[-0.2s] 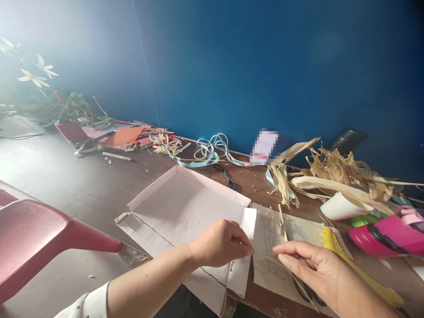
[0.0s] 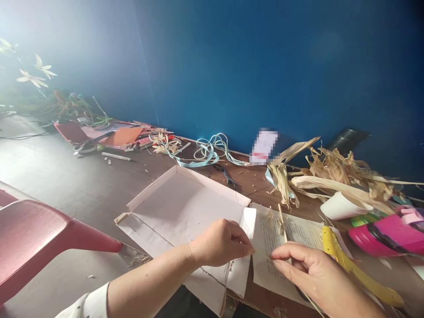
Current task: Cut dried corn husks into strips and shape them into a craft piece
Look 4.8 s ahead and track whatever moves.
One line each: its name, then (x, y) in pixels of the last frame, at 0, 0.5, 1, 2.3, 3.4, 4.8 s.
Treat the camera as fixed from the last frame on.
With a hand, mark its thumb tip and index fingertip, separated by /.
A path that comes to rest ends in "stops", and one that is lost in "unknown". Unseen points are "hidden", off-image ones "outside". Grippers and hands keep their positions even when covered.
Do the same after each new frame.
thin dried corn husk strip: (291, 278) (288, 273) (293, 262) (290, 233) (278, 218) (274, 202)
left hand: (255, 252)/(254, 253) (256, 251)/(257, 253) (253, 240)/(246, 242) (269, 259)/(269, 255) (274, 239)/(268, 247) (264, 218)/(263, 222)
right hand: (273, 261)/(271, 267) (271, 262)/(270, 275) (301, 246)/(295, 239) (277, 238)/(273, 239) (274, 225)/(270, 225) (269, 207)/(267, 209)

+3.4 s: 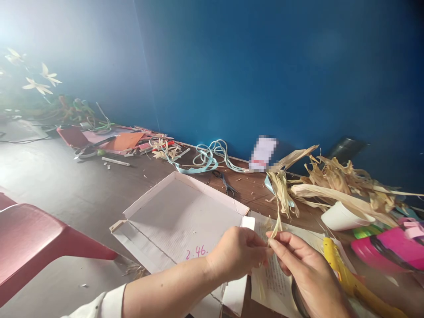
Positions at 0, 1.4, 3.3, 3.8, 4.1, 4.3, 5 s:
thin dried corn husk strip: (276, 230) (272, 212) (286, 215) (285, 212) (285, 213) (287, 213) (284, 213)
left hand: (272, 252)/(266, 260) (262, 229)/(261, 232) (269, 242)/(269, 239) (269, 230)/(270, 228) (263, 228)/(265, 230) (263, 231)/(266, 231) (266, 235)/(264, 234)
right hand: (272, 237)/(268, 236) (267, 217)/(265, 219) (284, 218)/(283, 216) unknown

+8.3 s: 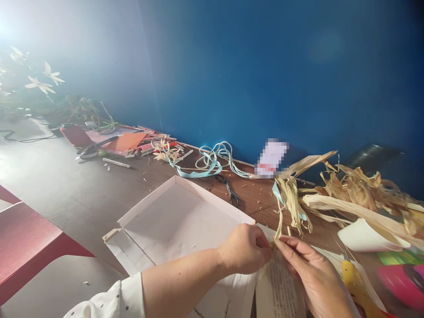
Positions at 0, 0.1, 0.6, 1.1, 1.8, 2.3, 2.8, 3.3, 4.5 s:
thin dried corn husk strip: (280, 227) (281, 227) (294, 232) (299, 234) (302, 236) (303, 236) (296, 231) (299, 231) (295, 231)
left hand: (270, 256)/(265, 258) (269, 254)/(266, 258) (279, 253)/(274, 251) (272, 249)/(271, 248) (270, 250)/(269, 246) (280, 249)/(271, 245) (284, 243)/(270, 243) (285, 243)/(272, 244) (279, 247)/(268, 246)
right hand: (275, 240)/(274, 239) (278, 238)/(276, 240) (289, 237)/(286, 239) (290, 235)/(290, 244) (290, 239)/(289, 244) (287, 239)/(286, 243) (287, 236)/(282, 240) (285, 239)/(282, 235) (289, 235)/(280, 240)

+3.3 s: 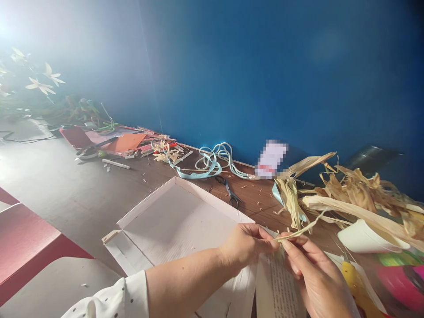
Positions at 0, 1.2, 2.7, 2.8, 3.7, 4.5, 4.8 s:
left hand: (286, 244)/(273, 246) (280, 248)/(269, 248) (278, 249)/(273, 248) (277, 249)/(273, 249) (275, 250)/(274, 251) (276, 247)/(269, 246) (274, 246)/(273, 247)

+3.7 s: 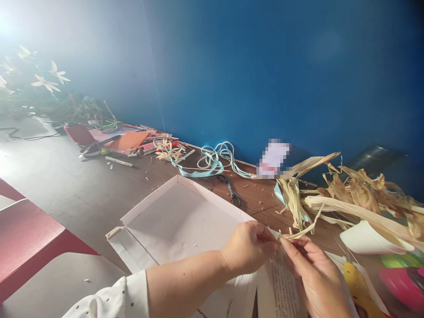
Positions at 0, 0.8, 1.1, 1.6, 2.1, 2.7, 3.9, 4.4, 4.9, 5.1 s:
thin dried corn husk strip: (301, 233) (295, 230) (299, 232) (302, 234) (305, 237) (293, 229) (298, 233) (295, 233) stops
left hand: (277, 249)/(276, 250) (278, 246)/(271, 245) (277, 245)/(275, 246) (276, 244)/(274, 245) (272, 245)/(273, 247) (284, 244)/(275, 247) (281, 247)/(274, 246) (275, 245)/(277, 248) stops
right hand: (284, 238)/(285, 237) (283, 238)/(281, 236) (285, 237)/(284, 238) (281, 242)/(285, 238) (283, 241)/(285, 241) (288, 237)/(283, 228) (283, 239)/(284, 236) unknown

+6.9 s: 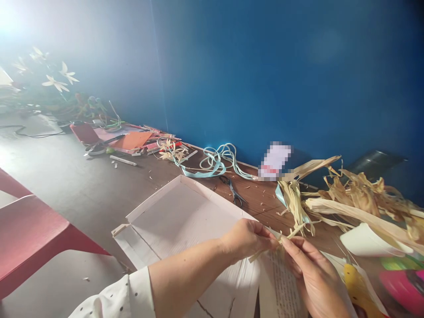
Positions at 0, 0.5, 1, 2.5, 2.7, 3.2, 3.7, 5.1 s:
left hand: (281, 246)/(275, 245) (279, 249)/(275, 246) (276, 251)/(274, 248) (279, 252)/(274, 250) (279, 252)/(274, 251) (279, 252)/(275, 251) (278, 251)/(276, 252) (276, 253)/(273, 251)

